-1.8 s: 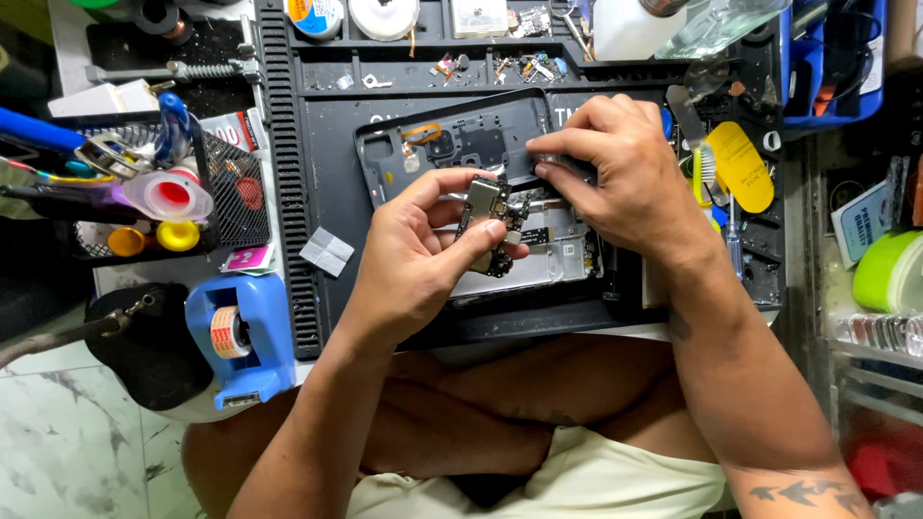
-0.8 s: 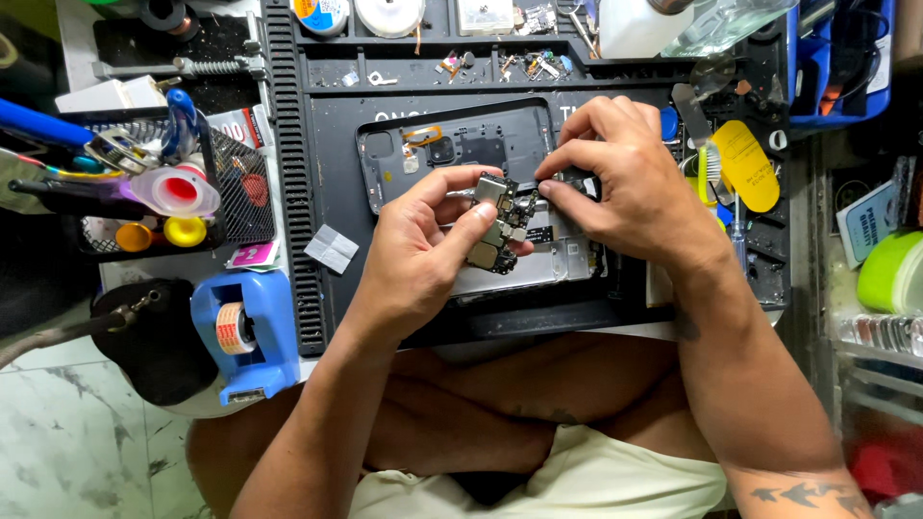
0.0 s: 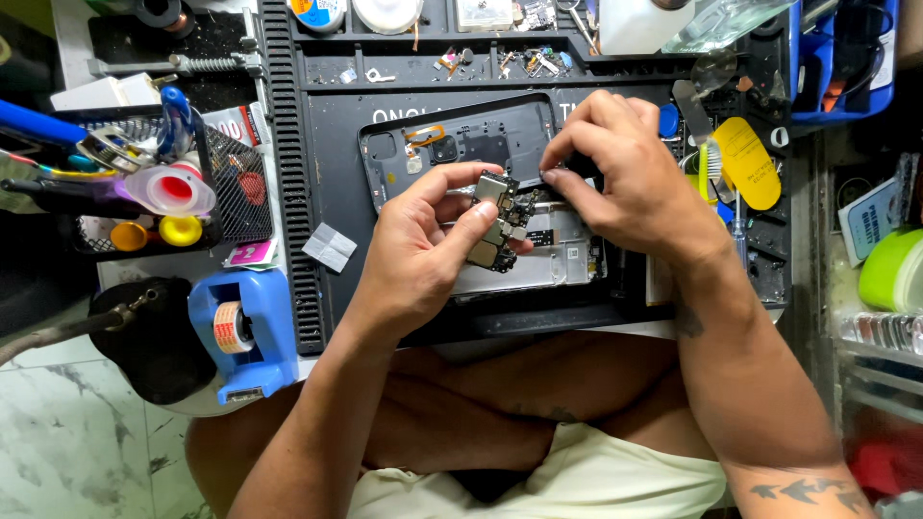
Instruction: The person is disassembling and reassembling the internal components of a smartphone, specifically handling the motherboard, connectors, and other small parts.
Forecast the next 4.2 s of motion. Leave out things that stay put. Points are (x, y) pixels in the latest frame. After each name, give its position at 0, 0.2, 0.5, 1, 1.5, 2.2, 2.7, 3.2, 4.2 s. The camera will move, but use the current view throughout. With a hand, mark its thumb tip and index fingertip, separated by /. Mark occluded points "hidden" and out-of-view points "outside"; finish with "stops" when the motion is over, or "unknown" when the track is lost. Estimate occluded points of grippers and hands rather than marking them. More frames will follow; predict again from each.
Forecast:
small component with orange flex cable: hidden hidden (563, 182) (564, 174) (559, 172) (550, 157) (550, 157) hidden hidden
left hand: (495, 206)/(503, 173) (495, 206)/(503, 175) (498, 205)/(507, 172) (495, 205)/(504, 171) (497, 204)/(506, 170) (499, 203)/(506, 165) (490, 198)/(484, 141) (494, 202)/(493, 147) (490, 206)/(495, 154)
right hand: (550, 181)/(547, 175) (545, 191)/(536, 172) (556, 193)/(546, 180) (555, 184)/(553, 174) (552, 189)/(550, 185) (589, 152)/(572, 148) (566, 137)/(561, 131) (540, 160)/(535, 148) (577, 140)/(570, 128)

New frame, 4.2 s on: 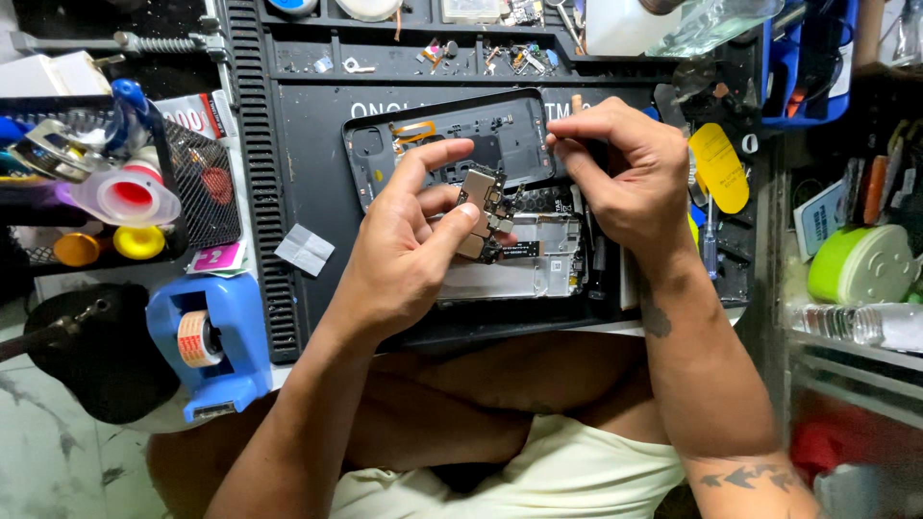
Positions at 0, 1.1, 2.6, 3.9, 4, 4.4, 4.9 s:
right hand: (557, 139)/(551, 127) (528, 140)/(522, 127) (513, 150)/(519, 146) (561, 121)/(563, 116) (560, 117)/(568, 120) (578, 125)/(549, 145) (552, 156)/(512, 144)

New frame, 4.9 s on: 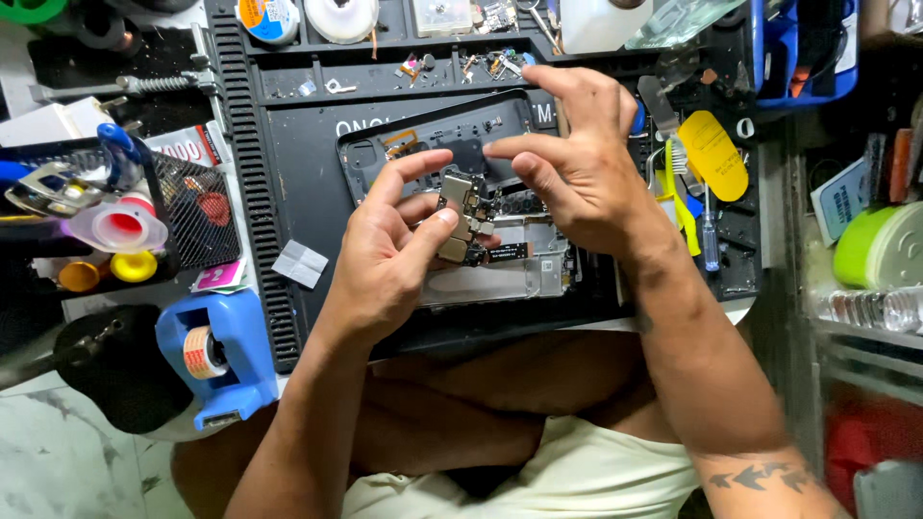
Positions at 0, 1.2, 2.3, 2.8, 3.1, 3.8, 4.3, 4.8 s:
right hand: (521, 160)/(488, 150) (502, 161)/(499, 152) (510, 151)/(513, 145) (486, 170)/(492, 163) (487, 171)/(492, 153) (482, 179)/(484, 164) (514, 148)/(512, 145) (524, 166)/(495, 153)

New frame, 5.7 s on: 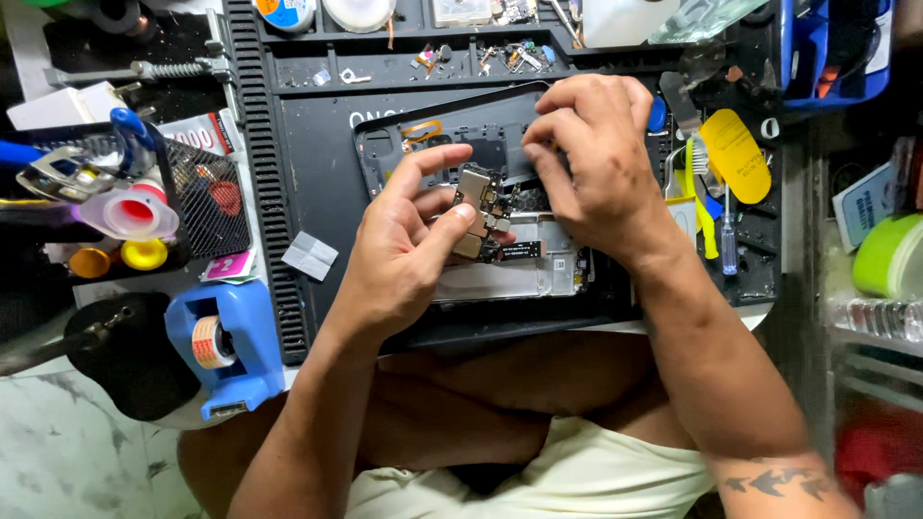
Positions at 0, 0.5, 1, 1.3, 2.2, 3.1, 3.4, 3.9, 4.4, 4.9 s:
phone motherboard: (477, 213) (478, 215) (498, 218) (498, 220) (479, 223) (470, 395) (461, 408) (470, 421) (397, 507) (443, 443)
left hand: (468, 207)/(473, 155) (468, 209)/(470, 158) (487, 225)/(489, 210) (484, 220)/(488, 214) (458, 211)/(474, 159) (438, 387)/(455, 327) (436, 406)/(449, 355) (453, 420)/(465, 382) (380, 516)/(392, 468) (402, 469)/(422, 413)
right hand: (528, 146)/(532, 147) (587, 118)/(586, 124) (535, 170)/(532, 177) (556, 167)/(557, 170) (558, 164)/(579, 141) (629, 152)/(648, 116) (618, 147)/(623, 109) (701, 268)/(701, 258) (737, 411)/(735, 405) (724, 325)/(738, 325)

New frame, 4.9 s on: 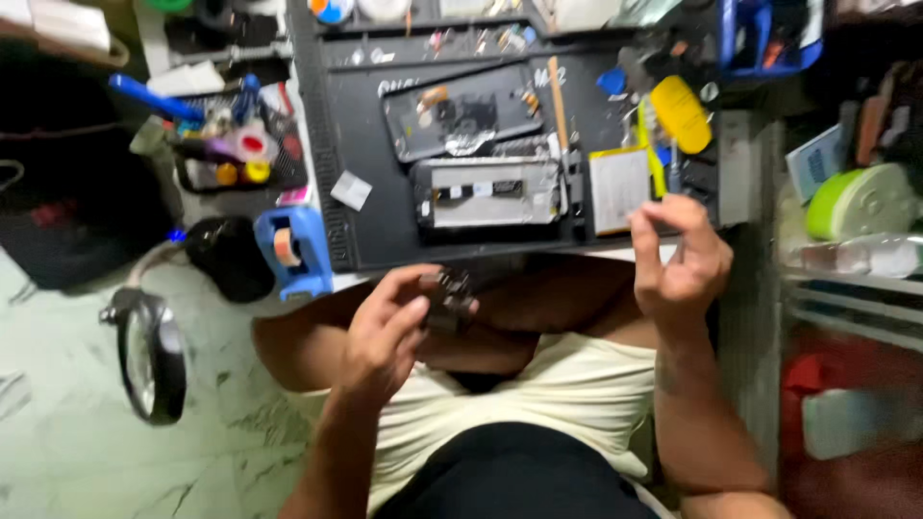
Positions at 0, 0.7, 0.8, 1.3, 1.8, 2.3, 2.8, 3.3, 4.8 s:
phone motherboard: (448, 300) (453, 205) (451, 205) (451, 206) (452, 214) (481, 235) (489, 244) (493, 238) (505, 268)
black plastic motherboard cover: (469, 115) (469, 115) (469, 110) (488, 125) (516, 141) (507, 219) (509, 222) (506, 253) (507, 257)
left hand: (421, 311)/(434, 283) (417, 202)/(441, 179) (412, 200)/(440, 177) (413, 198)/(441, 182) (446, 214)/(448, 191) (468, 232)/(480, 210) (496, 257)/(495, 224) (493, 252)/(495, 230) (500, 259)/(501, 246)
right hand: (640, 219)/(647, 218) (480, 127)/(474, 82) (482, 128)/(472, 77) (489, 119)/(482, 105) (528, 152)/(538, 123) (522, 234)/(534, 204) (516, 247)/(532, 221) (521, 252)/(532, 236) (523, 263)/(528, 248)

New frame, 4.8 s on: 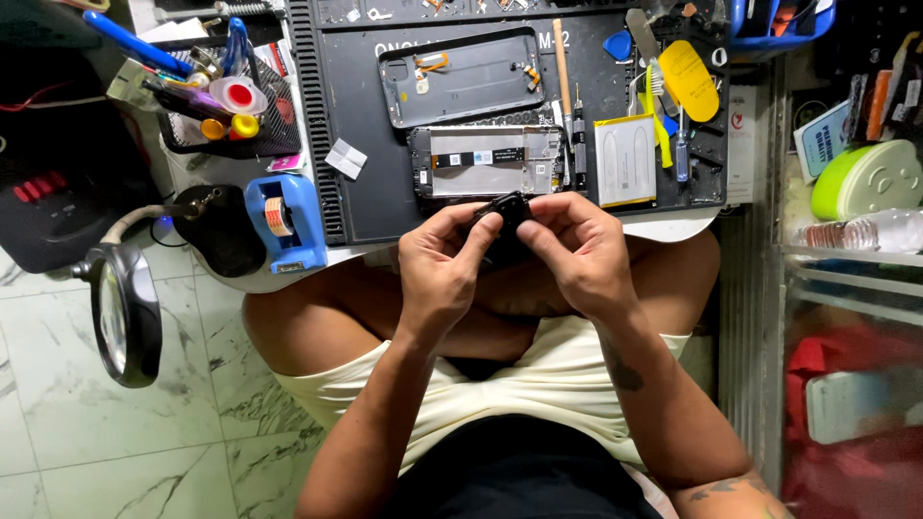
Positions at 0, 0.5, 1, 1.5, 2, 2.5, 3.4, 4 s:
phone motherboard: (500, 231) (520, 226) (519, 229) (522, 240) (525, 245) (533, 260) (524, 250) (519, 249)
black plastic motherboard cover: (503, 225) (517, 209) (517, 206) (522, 224) (527, 219) (532, 254) (526, 244) (522, 245)
left hand: (496, 219)/(496, 206) (481, 223)/(490, 205) (494, 244)/(497, 228) (503, 240)/(507, 227) (495, 236)/(503, 218) (513, 273)/(525, 259) (494, 246)/(497, 239) (517, 262)/(514, 253)
right hand: (519, 226)/(524, 210) (537, 223)/(533, 224) (567, 237)/(554, 198) (528, 237)/(532, 232) (541, 220)/(544, 227) (547, 225)/(542, 245) (550, 226)/(551, 235) (544, 242)/(544, 232)

